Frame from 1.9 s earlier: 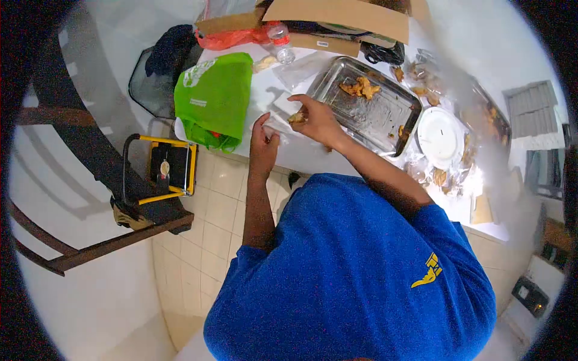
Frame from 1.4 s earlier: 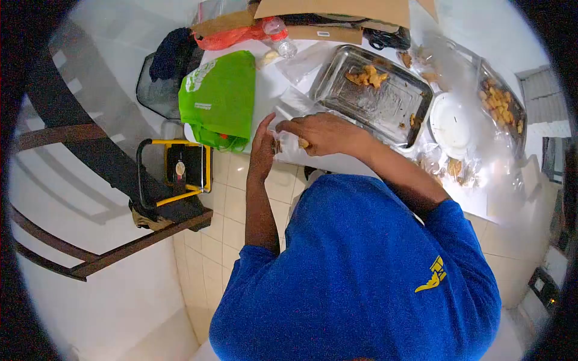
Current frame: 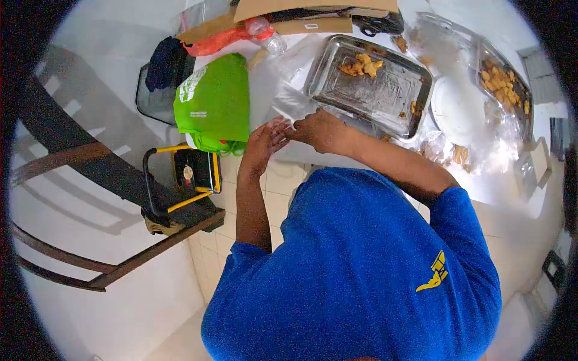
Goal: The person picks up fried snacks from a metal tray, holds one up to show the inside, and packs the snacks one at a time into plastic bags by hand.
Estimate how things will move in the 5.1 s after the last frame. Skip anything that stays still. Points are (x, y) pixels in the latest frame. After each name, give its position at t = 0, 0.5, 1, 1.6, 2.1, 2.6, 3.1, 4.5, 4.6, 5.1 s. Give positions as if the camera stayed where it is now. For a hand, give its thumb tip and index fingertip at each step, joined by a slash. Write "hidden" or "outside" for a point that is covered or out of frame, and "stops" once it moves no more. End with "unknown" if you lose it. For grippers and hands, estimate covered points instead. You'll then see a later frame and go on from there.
small fried snack piece: hidden (297, 145) (298, 137) (298, 125) (291, 120) (284, 144) (278, 167) (223, 164) (223, 166) (299, 160)
clear plastic bag: (284, 131) (285, 143) (289, 142) (293, 128) (287, 132) (292, 157) (271, 163) (221, 161) (222, 160) (288, 156)
left hand: (271, 122)/(282, 120) (274, 134)/(277, 127) (280, 138)/(279, 127) (285, 134)/(286, 127) (276, 140)/(278, 136) (276, 153)/(280, 150) (265, 163)/(256, 152) (223, 166)/(208, 153) (224, 162)/(213, 148) (277, 160)/(272, 159)
right hand: (311, 138)/(285, 132) (298, 153)/(297, 149) (296, 128)/(294, 133) (291, 130)/(300, 124) (307, 145)/(297, 127) (301, 159)/(290, 152) (277, 159)/(274, 155) (217, 157)/(212, 156) (219, 156)/(214, 155) (308, 157)/(292, 145)

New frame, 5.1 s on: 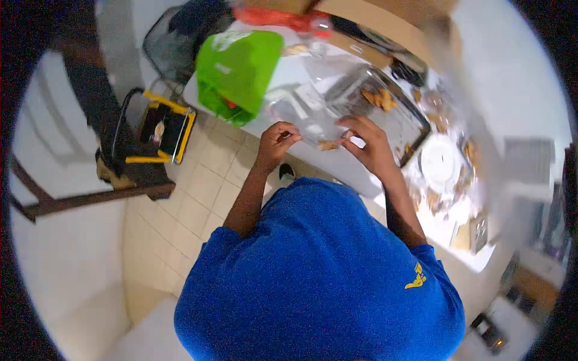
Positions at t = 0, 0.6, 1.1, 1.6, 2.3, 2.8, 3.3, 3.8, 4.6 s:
small fried snack piece: (329, 144) (417, 194) (440, 196) (458, 198) hidden hidden hidden hidden hidden
clear plastic bag: (320, 136) (413, 193) (423, 195) (457, 197) (469, 193) hidden hidden hidden hidden
left hand: (299, 138)/(295, 135) (395, 185)/(399, 185) (413, 193)/(416, 186) (396, 168)/(396, 162) (358, 181)/(355, 177) (325, 132)/(312, 124) (279, 122)/(269, 123) (266, 110)/(267, 112) (270, 110)/(269, 112)
right hand: (344, 143)/(340, 126) (432, 197)/(430, 196) (431, 202)/(427, 197) (472, 193)/(468, 189) (478, 189)/(479, 187) (472, 184)/(478, 182) (419, 163)/(418, 156) (364, 160)/(359, 152) (344, 165)/(340, 156)

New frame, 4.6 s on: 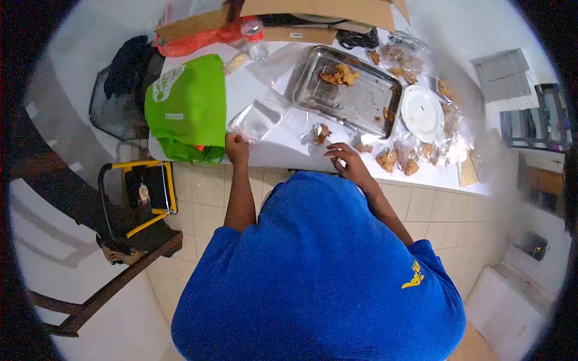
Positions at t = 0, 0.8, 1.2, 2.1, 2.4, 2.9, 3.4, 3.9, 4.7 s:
clear plastic bag: (256, 121) (266, 122) (277, 120) (310, 123) (308, 129) (299, 127) (302, 124) (307, 135) (322, 139)
left hand: (239, 134)/(238, 136) (245, 122)/(234, 117) (250, 126)/(250, 126) (298, 123)/(287, 110) (308, 123)/(298, 113) (310, 129)/(299, 115) (311, 131)/(298, 109) (301, 137)/(296, 112) (321, 140)/(315, 116)
right hand: (335, 161)/(327, 155) (302, 137)/(295, 113) (310, 119)/(308, 113) (350, 117)/(347, 109) (349, 118)/(364, 101) (307, 145)/(320, 101) (310, 147)/(315, 106) (312, 148)/(315, 110) (335, 141)/(343, 104)

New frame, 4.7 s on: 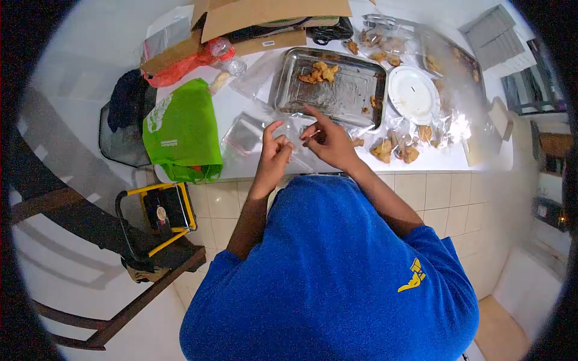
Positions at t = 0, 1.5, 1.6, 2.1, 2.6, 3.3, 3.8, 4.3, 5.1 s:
clear plastic bag: (296, 143) (464, 186) (460, 188) (425, 190) (362, 201) (293, 210) (302, 191) (314, 184) (308, 187)
long golden fried snack: (323, 71) (323, 71) (323, 71) (323, 71) (323, 71) (322, 71) (341, 71) (385, 175) (372, 222)
left hand: (292, 145)/(283, 122) (439, 212)/(400, 207) (438, 211)/(396, 207) (402, 168)/(352, 151) (351, 166)/(326, 142) (302, 194)/(264, 209) (317, 183)/(275, 197) (322, 170)/(280, 179) (304, 183)/(279, 173)
right hand: (308, 142)/(307, 104) (474, 184)/(496, 142) (469, 180)/(493, 130) (466, 188)/(506, 140) (424, 215)/(421, 188) (331, 76)/(334, 71) (353, 71)/(355, 65) (400, 167)/(407, 145) (382, 218)/(385, 209)

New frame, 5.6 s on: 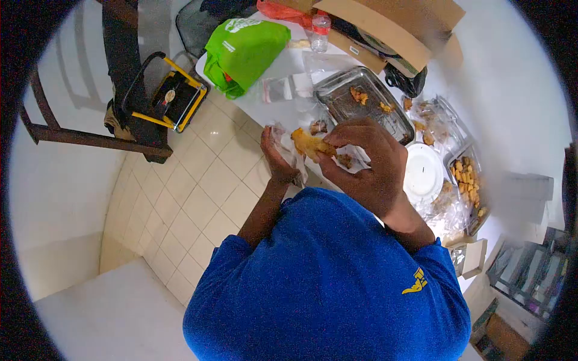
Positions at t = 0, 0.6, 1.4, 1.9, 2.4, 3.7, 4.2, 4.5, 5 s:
clear plastic bag: (288, 152) (280, 156) (277, 158) (288, 140) (294, 144) (308, 132) (318, 136) (321, 140) (315, 137)
long golden fried snack: (312, 145) (340, 158) (320, 161) (331, 140) (299, 136) hidden hidden hidden (344, 149)
left hand: (299, 147)/(265, 126) (289, 139)/(258, 127) (293, 139)/(254, 121) (292, 132)/(256, 112) (298, 131)/(256, 110) (316, 153)/(301, 108) (309, 136)/(285, 109) (323, 149)/(312, 129) (304, 141)/(298, 128)
right hand: (321, 157)/(333, 141) (353, 177)/(391, 161) (331, 193)/(369, 169) (337, 151)/(356, 132) (309, 152)/(314, 138) (360, 145)/(327, 129) (345, 143)/(337, 133) (334, 137)/(338, 137) (341, 155)/(330, 142)

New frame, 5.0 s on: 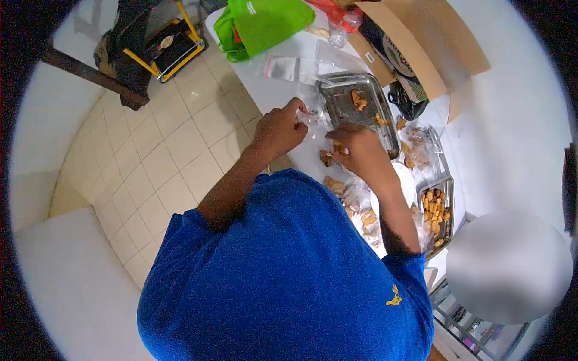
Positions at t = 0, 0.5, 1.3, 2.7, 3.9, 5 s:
clear plastic bag: (316, 126) (311, 112) (287, 133) (294, 102) (411, 142) (448, 174)
long golden fried snack: (339, 147) (316, 128) (289, 132) (302, 111) (409, 143) (448, 172)
left hand: (302, 127)/(300, 111) (298, 125)/(297, 110) (293, 124)/(302, 122) (292, 82)/(298, 89) (273, 73)/(261, 71) (264, 64)/(264, 62)
right hand: (338, 152)/(331, 136) (336, 137)/(336, 126) (338, 132)/(340, 125) (302, 118)/(306, 107) (419, 155)/(424, 160) (456, 184)/(455, 190)

